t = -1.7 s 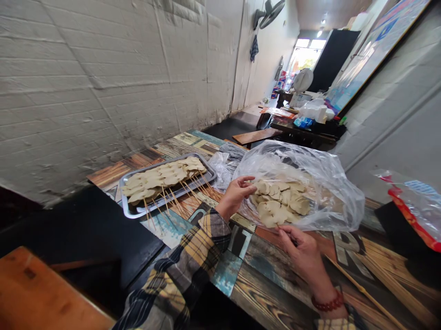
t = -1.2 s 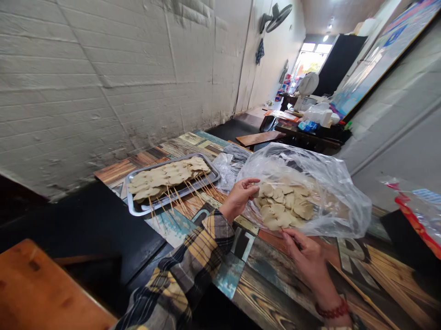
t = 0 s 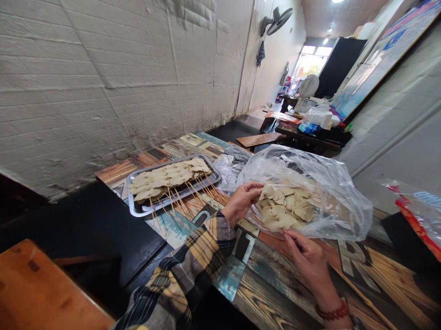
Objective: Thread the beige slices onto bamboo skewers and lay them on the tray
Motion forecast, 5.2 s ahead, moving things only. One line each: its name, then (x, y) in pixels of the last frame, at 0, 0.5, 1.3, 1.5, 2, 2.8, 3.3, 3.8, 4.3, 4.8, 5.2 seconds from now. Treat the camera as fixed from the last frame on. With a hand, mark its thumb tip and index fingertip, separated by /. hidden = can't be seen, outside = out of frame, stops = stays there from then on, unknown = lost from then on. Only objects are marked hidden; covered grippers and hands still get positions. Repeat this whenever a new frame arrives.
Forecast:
beige slice: (266, 192) (267, 192) (268, 190) (269, 190) (268, 194) (268, 194) (270, 193) (269, 194) (268, 194) (269, 200) (270, 200)
left hand: (266, 192)/(265, 188) (268, 192)/(266, 189) (264, 196)/(267, 185) (268, 195)/(267, 186) (271, 195)/(269, 196) (269, 194)/(267, 198) (270, 191)/(265, 197) (271, 191)/(270, 195) stops

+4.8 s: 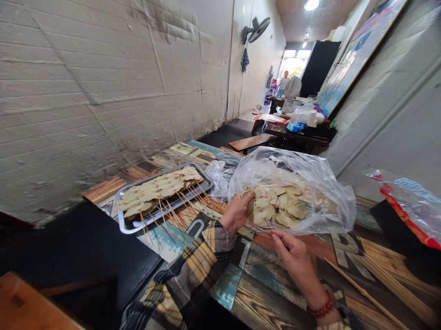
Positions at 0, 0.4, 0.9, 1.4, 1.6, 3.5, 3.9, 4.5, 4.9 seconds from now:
left hand: (258, 191)/(262, 195) (259, 193)/(263, 196) (267, 200)/(268, 202) (268, 202)/(270, 205) (270, 204)/(270, 207) (255, 190)/(255, 194) (261, 196)/(259, 198) (262, 196)/(259, 199) (265, 199)/(260, 204)

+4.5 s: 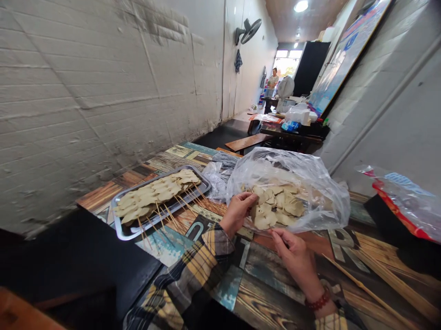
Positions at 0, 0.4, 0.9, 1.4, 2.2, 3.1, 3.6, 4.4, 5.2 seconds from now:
bamboo skewer with beige slices: (264, 217) (263, 217) (268, 212) (300, 199) (292, 200) (263, 218) stops
beige slice: (260, 209) (259, 209) (264, 202) (298, 187) (289, 189) (257, 207) stops
beige slice: hidden hidden hidden (259, 205) (259, 206) (246, 187) (246, 187) (249, 188) (248, 191)
left hand: (260, 196)/(257, 199) (262, 199)/(258, 205) (265, 204)/(261, 202) (257, 201)/(259, 200) (257, 208)/(259, 205) (245, 188)/(240, 186) (245, 188)/(240, 187) (247, 191)/(245, 189) (246, 190)/(242, 190)
right hand: (273, 232)/(268, 236) (274, 234)/(268, 235) (278, 231)/(272, 230) (305, 221)/(298, 219) (298, 222)/(289, 221) (274, 236)/(268, 237) stops

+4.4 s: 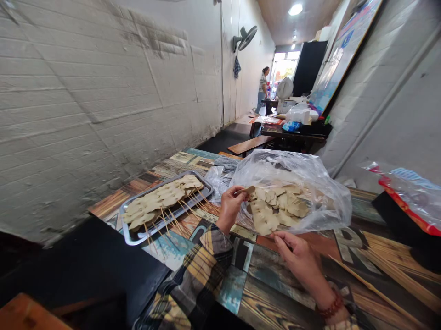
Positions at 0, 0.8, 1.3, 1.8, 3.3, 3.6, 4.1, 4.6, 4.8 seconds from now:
left hand: (248, 193)/(246, 191) (247, 192)/(243, 192) (246, 192)/(243, 194) (245, 191)/(241, 194) (251, 197)/(248, 196) (249, 190)/(251, 192) (249, 192)/(250, 195) stops

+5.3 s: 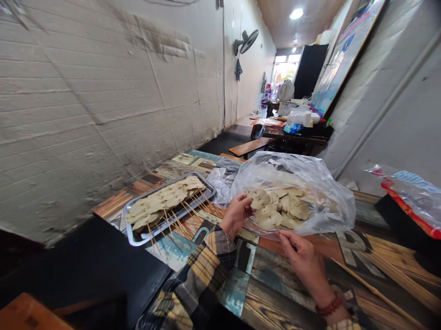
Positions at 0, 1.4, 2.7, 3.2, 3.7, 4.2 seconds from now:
beige slice: (256, 199) (255, 197) (262, 201) stops
left hand: (256, 198)/(252, 198) (261, 198)/(262, 196) (271, 207)/(268, 208) (270, 205)/(269, 205) (276, 214)/(272, 210) (277, 214)/(275, 210)

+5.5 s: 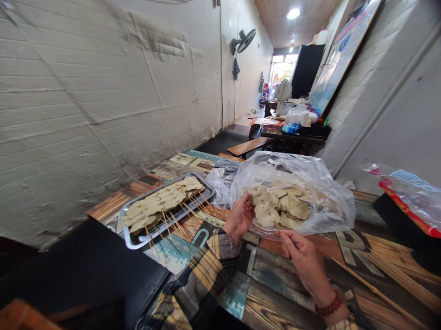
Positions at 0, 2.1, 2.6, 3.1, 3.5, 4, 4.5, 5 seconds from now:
bamboo skewer with beige slices: (266, 214) (189, 194) (191, 188) (194, 184) stops
beige slice: (258, 197) (179, 186) (183, 182) (187, 178) stops
bare bamboo skewer: hidden hidden hidden hidden hidden (415, 309) (379, 289) (363, 289)
right hand: (280, 234)/(274, 234) (204, 200)/(203, 205) unknown

